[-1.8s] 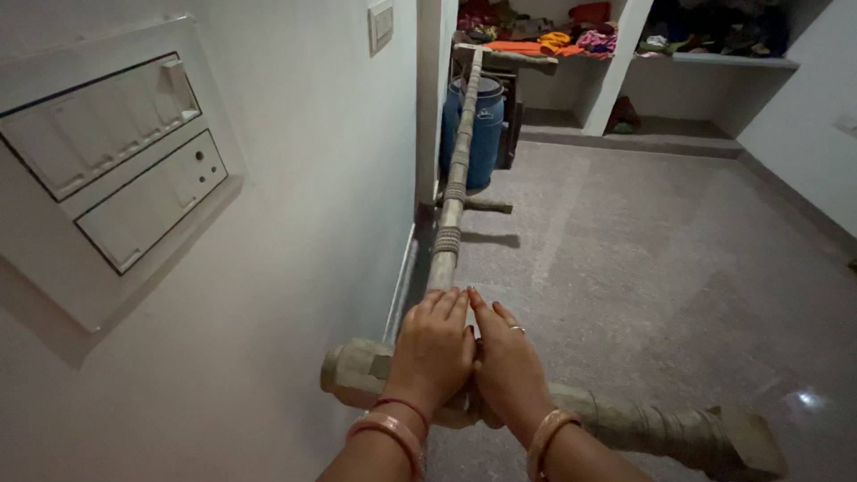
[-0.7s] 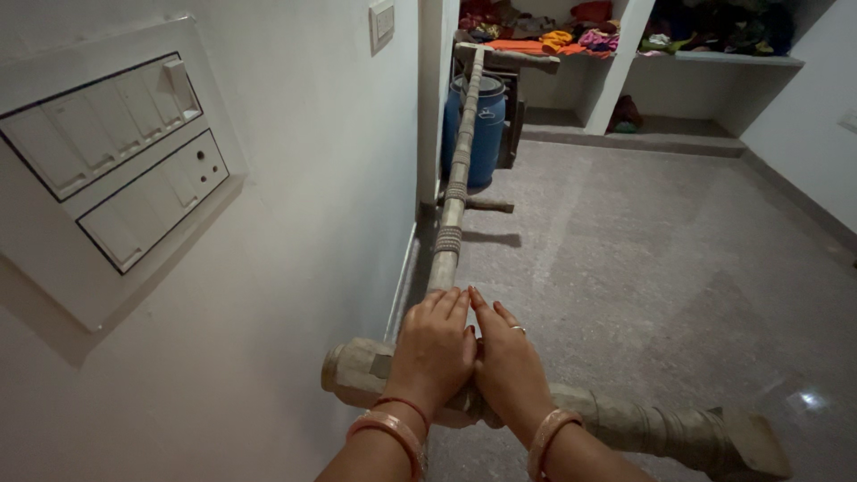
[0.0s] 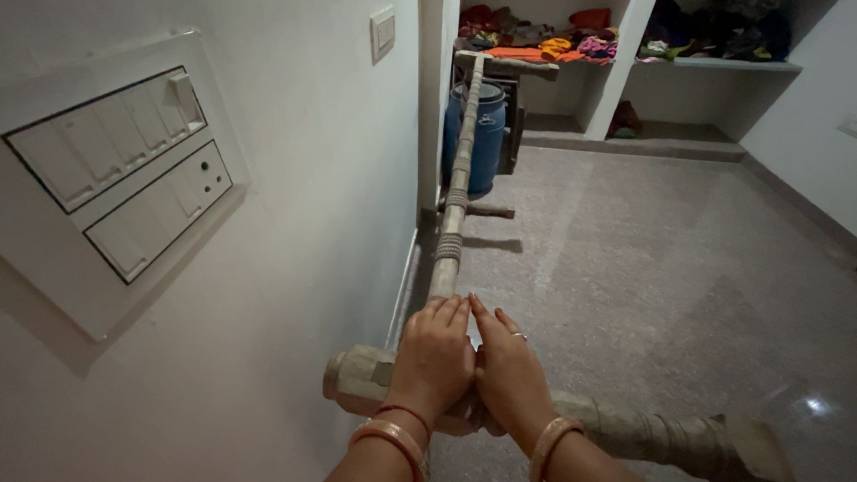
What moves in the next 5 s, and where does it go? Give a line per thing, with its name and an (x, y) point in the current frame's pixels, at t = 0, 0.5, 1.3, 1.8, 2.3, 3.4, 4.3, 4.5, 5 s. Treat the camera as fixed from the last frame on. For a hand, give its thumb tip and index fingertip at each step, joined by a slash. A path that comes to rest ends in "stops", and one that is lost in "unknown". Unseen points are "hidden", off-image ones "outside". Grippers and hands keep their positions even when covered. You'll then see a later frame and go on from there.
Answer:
wooden cot with woven webbing: (450, 246) (449, 242) (457, 238) (471, 248) (455, 260) (540, 287) (544, 292) (551, 302) (570, 310)
left hand: (463, 335)/(464, 301) (461, 342)/(462, 329) (441, 338)/(440, 322) (453, 342)/(455, 327) (482, 354)/(482, 349) (578, 443)/(578, 403) (570, 434)/(574, 400) (579, 443)/(583, 410) (616, 468)/(618, 435)
right hand: (475, 350)/(474, 296) (472, 347)/(468, 307) (458, 360)/(459, 351) (476, 372)/(464, 382) (487, 433)/(485, 393) (624, 469)/(593, 415) (621, 462)/(593, 417) (637, 474)/(609, 426) outside/(645, 444)

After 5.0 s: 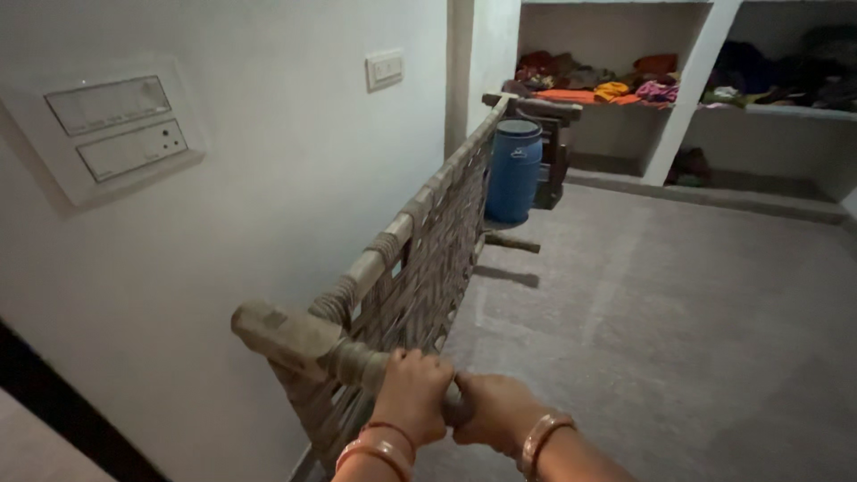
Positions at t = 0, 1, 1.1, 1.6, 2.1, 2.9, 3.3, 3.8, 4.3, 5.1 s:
wooden cot with woven webbing: (422, 274) (395, 265) (382, 257) (363, 262) (362, 277) (375, 276) (377, 273) (400, 276) (442, 276) (495, 292)
left hand: (437, 414)/(444, 386) (336, 322)/(327, 298) (308, 320)/(298, 300) (316, 316)/(314, 337) (324, 312)/(322, 325) (303, 346)/(303, 365) (295, 341)/(297, 357) (370, 340)/(366, 322) (450, 423)/(453, 414) (616, 444)/(592, 461)
right hand: (459, 433)/(458, 395) (426, 427)/(455, 384) (364, 396)/(406, 337) (295, 381)/(324, 336) (294, 377)/(328, 345) (278, 409)/(322, 374) (272, 400)/(319, 368) (566, 429)/(577, 437) (578, 451)/(588, 477) outside

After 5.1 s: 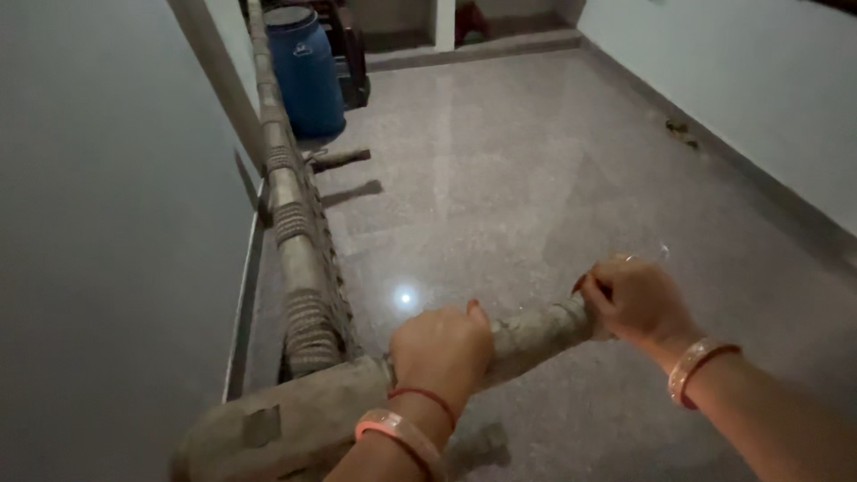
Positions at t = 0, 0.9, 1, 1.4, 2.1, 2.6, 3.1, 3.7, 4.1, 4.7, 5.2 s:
wooden cot with woven webbing: (305, 221) (286, 234) (282, 242) (267, 259) (230, 262) (296, 271) (298, 234) (295, 232) (301, 236) (303, 265) (351, 260)
left hand: (475, 313)/(463, 338) (284, 368)/(258, 348) (281, 383)/(268, 372) (267, 368)/(260, 385) (261, 354)/(260, 379) (287, 361)/(289, 371) (278, 367)/(272, 398) (254, 388)/(251, 404) (263, 374)/(262, 395) (251, 384)/(245, 395) (221, 380)/(222, 387)
right hand: (588, 282)/(591, 294) (565, 273)/(569, 285) (516, 292)/(513, 285) (294, 357)/(339, 364) (306, 334)/(357, 365) (331, 348)/(377, 376) (327, 358)/(379, 371) (320, 375)/(378, 386) (329, 363)/(386, 371) (514, 399)/(471, 320) (551, 373)/(536, 327)

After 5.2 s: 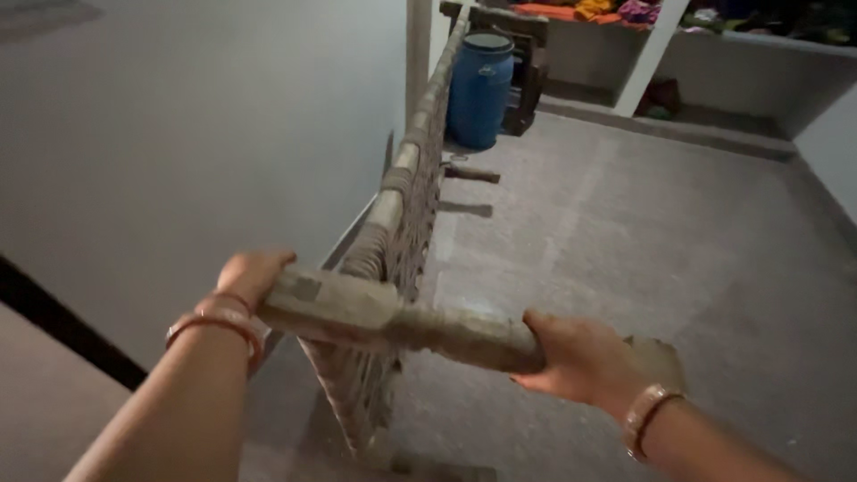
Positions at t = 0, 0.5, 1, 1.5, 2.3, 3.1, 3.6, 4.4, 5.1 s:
wooden cot with woven webbing: (408, 214) (417, 226) (466, 230) (480, 228) (504, 206) (492, 198) (512, 198) (615, 204) (627, 218)
left hand: (287, 257)/(286, 266) (289, 254)/(283, 263) (380, 300)/(371, 294) (395, 300)/(384, 321) (575, 344)/(544, 348) (575, 340)/(553, 360) (588, 340)/(574, 358) (785, 329)/(768, 349) (818, 334)/(771, 343)
right hand: (514, 377)/(524, 337) (529, 376)/(542, 339) (635, 397)/(632, 353) (669, 406)/(665, 361) (658, 405)/(664, 368) (662, 413)/(668, 370) (676, 408)/(682, 368) (835, 384)/(822, 340) (855, 371)/(849, 328)

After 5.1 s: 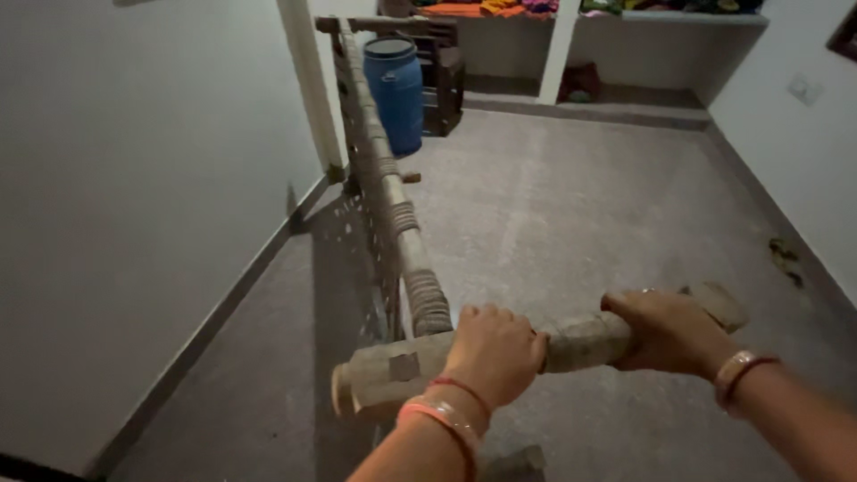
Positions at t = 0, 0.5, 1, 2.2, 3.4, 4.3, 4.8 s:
wooden cot with woven webbing: (388, 234) (341, 227) (330, 220) (350, 176) (362, 259) (373, 237) (365, 244)
left hand: (542, 333)/(517, 345) (441, 334)/(432, 287) (438, 345)/(454, 314) (405, 242)/(417, 238) (431, 297)/(439, 292) (451, 383)/(479, 387) (399, 201)/(413, 200)
right hand: (609, 361)/(603, 318) (455, 301)/(454, 290) (440, 322)/(458, 279) (423, 240)/(430, 242) (434, 313)/(458, 318) (464, 415)/(497, 395) (477, 433)/(519, 421)

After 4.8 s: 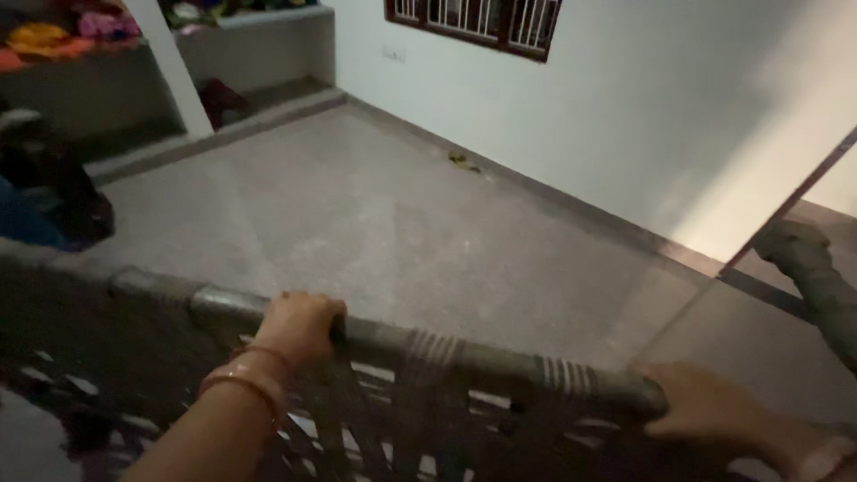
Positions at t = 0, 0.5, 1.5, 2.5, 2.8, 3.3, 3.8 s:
wooden cot with woven webbing: (348, 422) (319, 406) (320, 405) (459, 465) (424, 468) (422, 461) (400, 444)
left hand: (330, 340)/(342, 326) (344, 338)/(349, 323) (342, 356)/(340, 336) (536, 393)/(521, 382) (551, 403)/(535, 381) (549, 396)/(533, 377) (539, 413)/(530, 366)
right hand: (643, 429)/(628, 389) (509, 389)/(497, 330) (362, 359)/(363, 354) (572, 422)/(527, 402) (562, 421)/(539, 389) (552, 420)/(547, 381) (556, 421)/(534, 381)

